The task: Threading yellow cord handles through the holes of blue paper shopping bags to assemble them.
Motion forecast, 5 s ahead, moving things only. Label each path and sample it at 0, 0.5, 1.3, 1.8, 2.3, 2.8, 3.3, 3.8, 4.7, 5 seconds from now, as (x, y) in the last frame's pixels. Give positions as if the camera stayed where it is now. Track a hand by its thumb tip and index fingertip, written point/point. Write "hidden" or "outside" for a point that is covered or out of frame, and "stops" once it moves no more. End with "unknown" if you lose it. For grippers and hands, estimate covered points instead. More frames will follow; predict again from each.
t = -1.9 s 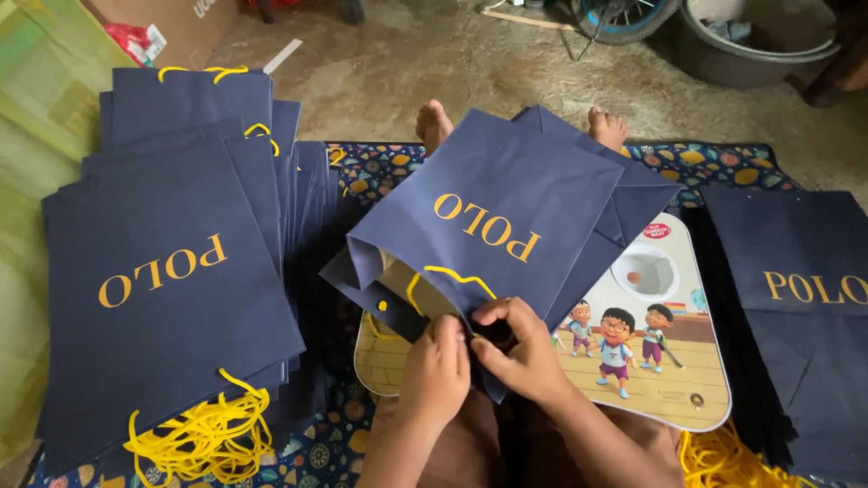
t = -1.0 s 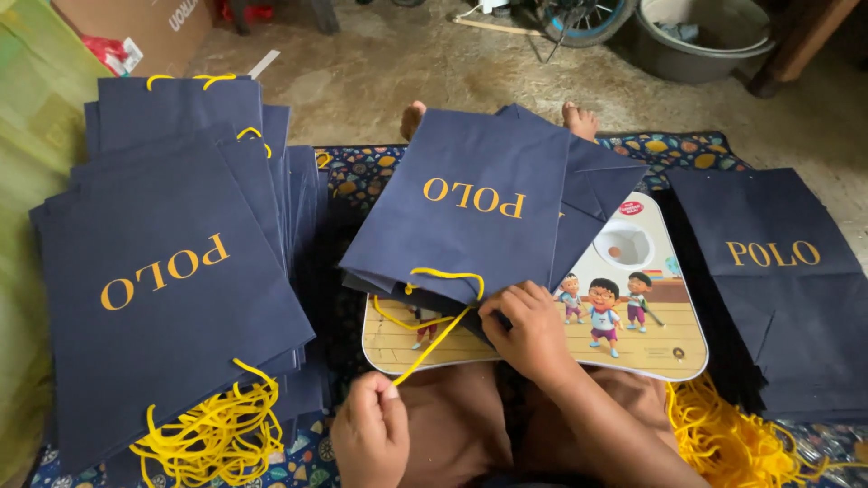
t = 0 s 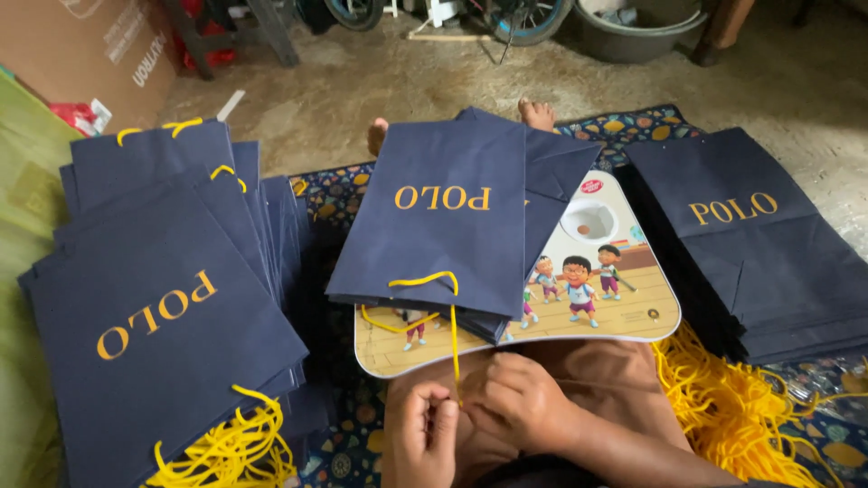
left hand: (448, 402)/(447, 396) (446, 361)/(444, 354) (443, 346)/(438, 337) (442, 348)/(432, 339) (440, 344)/(437, 336) (420, 366)/(418, 360) (441, 357)/(432, 346) (427, 368)/(421, 367) (438, 373)/(420, 364) (435, 373)/(420, 366)
right hand: (466, 404)/(469, 398) (472, 375)/(469, 367) (448, 337)/(437, 327) (451, 335)/(444, 335) (450, 336)/(442, 335) (452, 340)/(440, 335) (449, 347)/(439, 340) (449, 342)/(439, 341) (454, 338)/(441, 334) (453, 337)/(441, 334)

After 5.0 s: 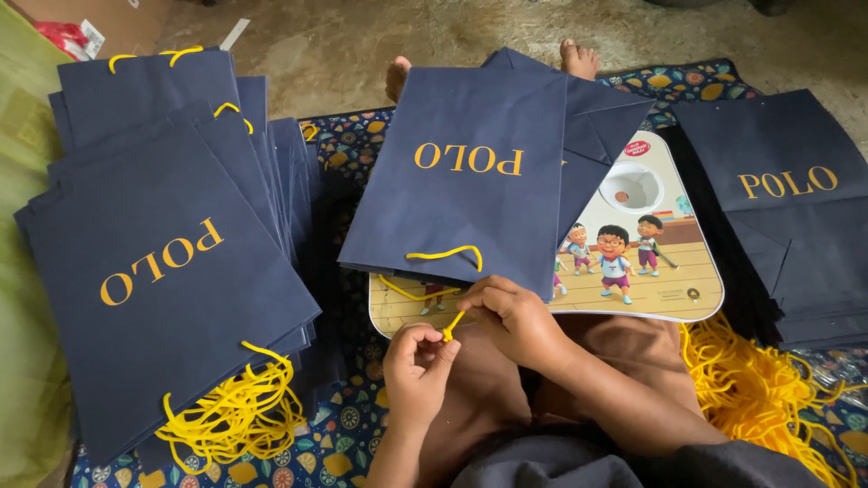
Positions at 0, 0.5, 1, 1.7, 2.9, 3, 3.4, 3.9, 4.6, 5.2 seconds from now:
left hand: (456, 346)/(441, 338) (466, 363)/(454, 361) (459, 357)/(447, 338) (459, 355)/(452, 358) (471, 344)/(457, 344) (467, 346)/(457, 349) (467, 358)/(468, 355) (424, 304)/(399, 280) (428, 298)/(438, 305) (441, 317)/(454, 309)
right hand: (477, 311)/(465, 307) (481, 312)/(466, 309) (478, 307)/(467, 302) (483, 310)/(467, 306) (479, 334)/(463, 324) (476, 332)/(462, 323) (481, 329)/(466, 323) (506, 322)/(491, 318) (503, 316)/(484, 304) (453, 342)/(461, 323)

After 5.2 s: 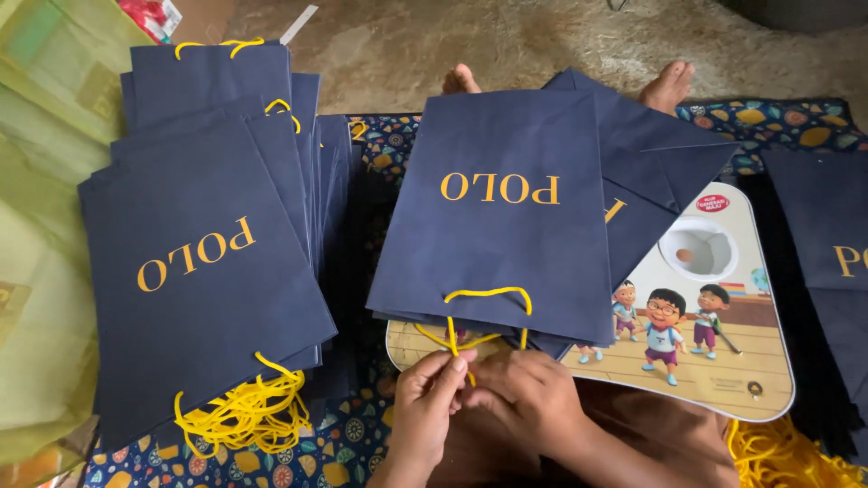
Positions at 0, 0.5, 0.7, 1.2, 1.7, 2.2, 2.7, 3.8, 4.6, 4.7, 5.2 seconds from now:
yellow cord handle: (488, 291) (478, 298) (473, 301) (473, 308) (486, 302) (491, 301) (489, 301) (483, 307) stops
left hand: (460, 363)/(476, 354) (433, 361)/(432, 351) (432, 358)/(427, 346) (433, 344)/(429, 334) (442, 346)/(423, 332) (434, 344)/(435, 341) (435, 338)/(434, 343) (430, 366)/(414, 340) (426, 374)/(425, 370) (427, 369)/(424, 360) (432, 373)/(417, 372)
right hand: (469, 397)/(480, 379) (463, 367)/(448, 353) (446, 341)/(436, 328) (443, 339)/(439, 328) (448, 333)/(437, 327) (450, 331)/(445, 327) (451, 335)/(444, 332) (446, 350)/(437, 344) stops

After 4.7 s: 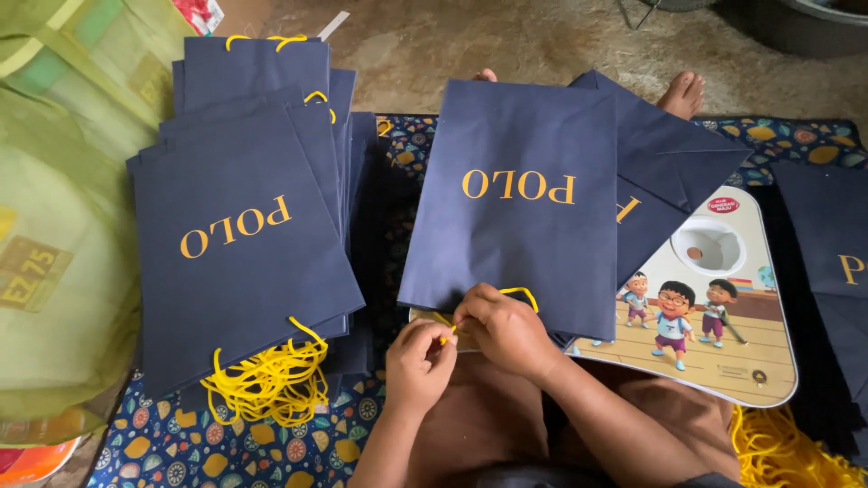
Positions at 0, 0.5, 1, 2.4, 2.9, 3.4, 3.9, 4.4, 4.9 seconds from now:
left hand: (451, 341)/(449, 332) (455, 346)/(441, 344) (453, 359)/(445, 358) (462, 349)/(443, 368) (429, 343)/(444, 337) (443, 344)/(447, 340) (461, 350)/(463, 346) (464, 349)/(456, 358) (470, 360)/(462, 376)
right hand: (468, 325)/(463, 324) (470, 327)/(465, 324) (470, 321)/(462, 321) (464, 334)/(454, 328) (465, 333)/(457, 328) (465, 330)/(460, 328) (471, 336)/(458, 329) (469, 342)/(457, 333) (473, 347)/(458, 336)

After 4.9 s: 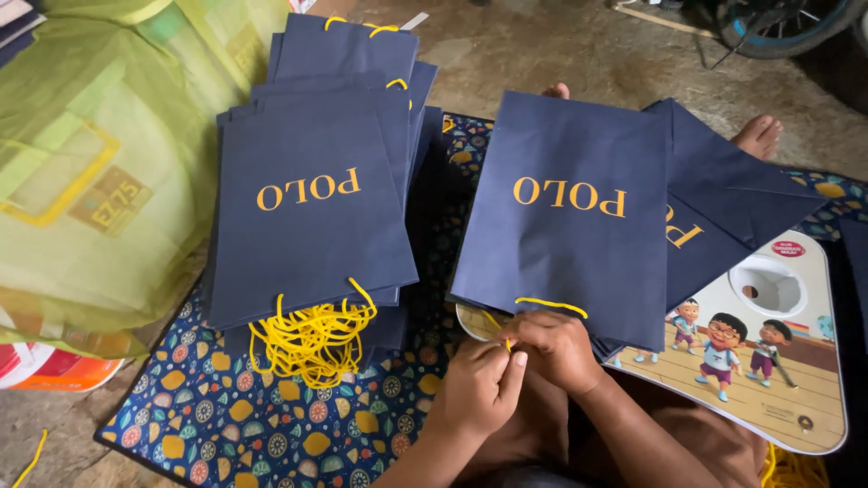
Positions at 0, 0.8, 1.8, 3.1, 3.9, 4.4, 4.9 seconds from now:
navy POLO paper bag with yellow handles: (567, 214) (568, 221) (554, 227) (567, 238) (427, 228) (323, 206) (317, 203)
yellow cord handle: (548, 304) (543, 309) (581, 347) (613, 429) (433, 342) (334, 327) (353, 318)
left hand: (520, 358)/(509, 372) (597, 427)/(587, 411) (570, 380)/(570, 354) (565, 356)/(579, 328) (404, 269)/(408, 261) (314, 315)/(314, 282) (340, 325)/(324, 267)
right hand: (516, 348)/(505, 335) (570, 313)/(569, 291) (593, 383)/(599, 376) (614, 477)/(631, 464) (543, 434)/(521, 378) (497, 422)/(478, 384) (508, 405)/(483, 372)

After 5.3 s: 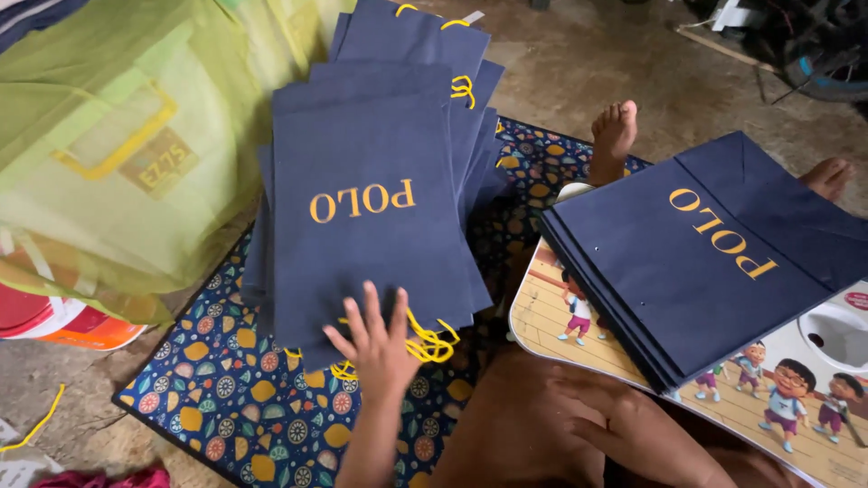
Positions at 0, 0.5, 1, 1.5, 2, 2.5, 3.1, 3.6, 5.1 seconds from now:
navy POLO paper bag with yellow handles: (365, 217) (329, 157) stops
yellow cord handle: (423, 339) (333, 275) stops
navy POLO paper bag without handles: (703, 251) (703, 251) (703, 251) (703, 251) (685, 257) (655, 258) (610, 256) (633, 266) (668, 248)
left hand: (408, 328)/(401, 288) (360, 335)/(303, 325) (336, 305)/(300, 309) (368, 307)/(316, 305) (613, 386)/(617, 355) (622, 359)/(603, 326) (618, 330)/(601, 298) (624, 327)/(619, 307) (626, 327)/(623, 320)
right hand: (578, 431)/(552, 386) (569, 434)/(550, 395) (563, 438)/(544, 400) (574, 432)/(554, 403) (660, 402)/(666, 354) (709, 413)/(711, 390) (770, 439)/(777, 404) (843, 421)/(849, 415) (640, 316)/(640, 315)

